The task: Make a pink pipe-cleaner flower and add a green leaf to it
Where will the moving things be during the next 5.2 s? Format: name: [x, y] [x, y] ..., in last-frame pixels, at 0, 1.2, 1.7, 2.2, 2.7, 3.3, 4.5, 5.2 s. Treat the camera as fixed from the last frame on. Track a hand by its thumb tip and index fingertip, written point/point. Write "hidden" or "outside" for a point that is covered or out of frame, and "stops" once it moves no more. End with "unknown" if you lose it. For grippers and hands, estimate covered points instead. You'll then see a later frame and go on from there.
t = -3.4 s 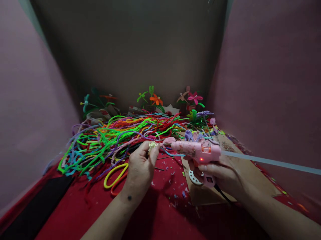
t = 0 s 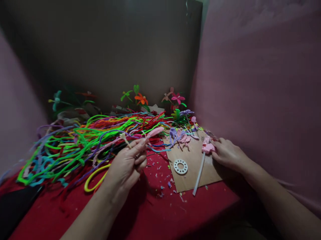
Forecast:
wire flower stem with yellow stamens: [125, 140] [150, 134] [155, 132] [164, 137] [166, 138] [165, 139] [164, 142] [160, 138]
pink pipe-cleaner petal: [154, 133] [172, 135] [172, 135] [174, 134] [174, 134] [174, 134] [170, 135] [164, 131]
left hand: [148, 142]/[146, 142] [154, 148]/[158, 146] [153, 147]/[154, 151] [159, 151]/[160, 156] [160, 153]/[161, 157] [161, 154]/[162, 158] [165, 154]/[167, 159] [162, 152]/[162, 156]
right hand: [211, 149]/[208, 146] [166, 144]/[166, 146] [166, 146]/[166, 149] [167, 145]/[167, 147] [166, 146]/[166, 148] [166, 147]/[165, 149] [164, 151]/[164, 152] [161, 156]/[156, 158]

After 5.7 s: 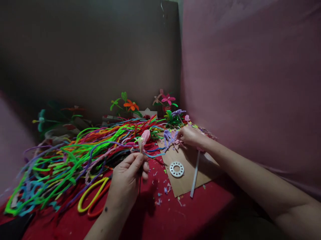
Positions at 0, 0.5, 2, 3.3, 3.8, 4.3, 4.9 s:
pink hot glue gun: [208, 147] [208, 147] [208, 147] hidden [172, 147] [172, 149] [173, 150]
wire flower stem with yellow stamens: [141, 144] [140, 144] [143, 146] [138, 144] [121, 142] [127, 143] [129, 143]
pink pipe-cleaner petal: [145, 137] [145, 137] [148, 138] [142, 138] [125, 135] [131, 136] [133, 135]
pink pipe-cleaner petal: hidden hidden [162, 148] [152, 149] [137, 144] [141, 145] [141, 147]
left hand: [146, 155]/[148, 160] [145, 155]/[147, 159] [150, 158]/[152, 159] [144, 155]/[146, 158] [129, 150]/[131, 153] [133, 152]/[136, 155] [134, 152]/[137, 155]
right hand: [183, 139]/[178, 140] [179, 136]/[177, 138] [161, 155]/[162, 153] unknown

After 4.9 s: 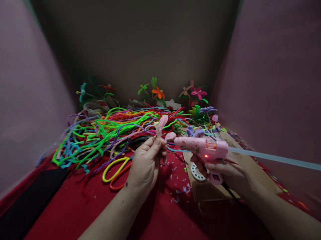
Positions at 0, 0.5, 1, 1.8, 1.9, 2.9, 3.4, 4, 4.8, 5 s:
pink hot glue gun: [206, 149] [207, 151] [207, 152] [207, 154] stops
right hand: [204, 166]/[192, 158] [206, 168]/[197, 166] [204, 168]/[197, 168] [202, 168]/[191, 161] [203, 168]/[191, 160] [203, 170]/[187, 149] [204, 171]/[190, 155] [204, 172]/[194, 167] [206, 171]/[205, 178] [205, 172]/[210, 180]

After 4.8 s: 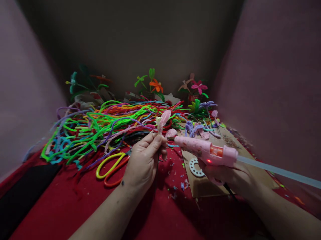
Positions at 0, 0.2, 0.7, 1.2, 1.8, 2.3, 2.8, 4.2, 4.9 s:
pink hot glue gun: [210, 152] [209, 152] [210, 151] [211, 151] [212, 151] [210, 152] [231, 144] [244, 151] [244, 151]
wire flower stem with yellow stamens: [159, 124] [159, 124] [159, 124] [159, 124] [159, 125] [159, 124] [160, 123] [159, 123] [165, 127]
pink pipe-cleaner petal: [165, 117] [165, 117] [165, 117] [166, 117] [166, 117] [165, 117] [166, 117] [166, 113] [172, 121]
pink pipe-cleaner petal: [171, 133] [171, 134] [171, 133] [171, 134] [171, 134] [170, 134] [173, 133] [176, 131] [188, 138]
left hand: [164, 137]/[166, 141] [164, 137]/[166, 142] [164, 137]/[166, 142] [164, 138]/[166, 143] [165, 137]/[166, 142] [163, 137]/[166, 142] [166, 137]/[166, 141] [165, 137]/[165, 142] [172, 141]/[174, 146]
right hand: [206, 168]/[205, 175] [205, 169]/[209, 177] [205, 168]/[198, 169] [205, 168]/[204, 173] [204, 168]/[211, 175] [206, 169]/[210, 176] [230, 153]/[223, 145] unknown

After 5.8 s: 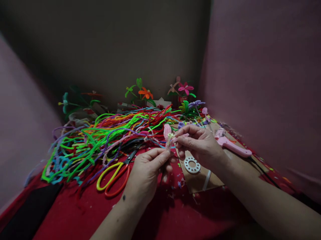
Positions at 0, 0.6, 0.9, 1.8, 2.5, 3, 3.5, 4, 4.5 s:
wire flower stem with yellow stamens: [170, 139] [172, 139] [174, 140] [178, 141] [178, 144] [179, 145] [178, 144] [178, 147] [163, 136]
pink pipe-cleaner petal: [167, 131] [169, 131] [170, 132] [171, 133] [168, 136] [171, 137] [171, 138] [170, 139] [155, 129]
pink pipe-cleaner petal: [181, 137] [183, 135] [182, 137] [178, 135] [177, 135] [179, 135] [179, 135] [181, 138] [166, 129]
left hand: [171, 151]/[174, 156] [173, 153]/[175, 158] [173, 156]/[175, 160] [172, 159]/[177, 158] [172, 152]/[174, 160] [173, 154]/[170, 162] [174, 155]/[176, 160] [173, 155]/[171, 161] [165, 146]/[162, 155]
right hand: [179, 139]/[178, 137] [180, 142]/[178, 133] [175, 152]/[175, 151] [172, 153]/[174, 157] [174, 154]/[172, 160] [175, 155]/[172, 155] [174, 156]/[173, 156] [174, 158]/[173, 158] [173, 179]/[170, 159]

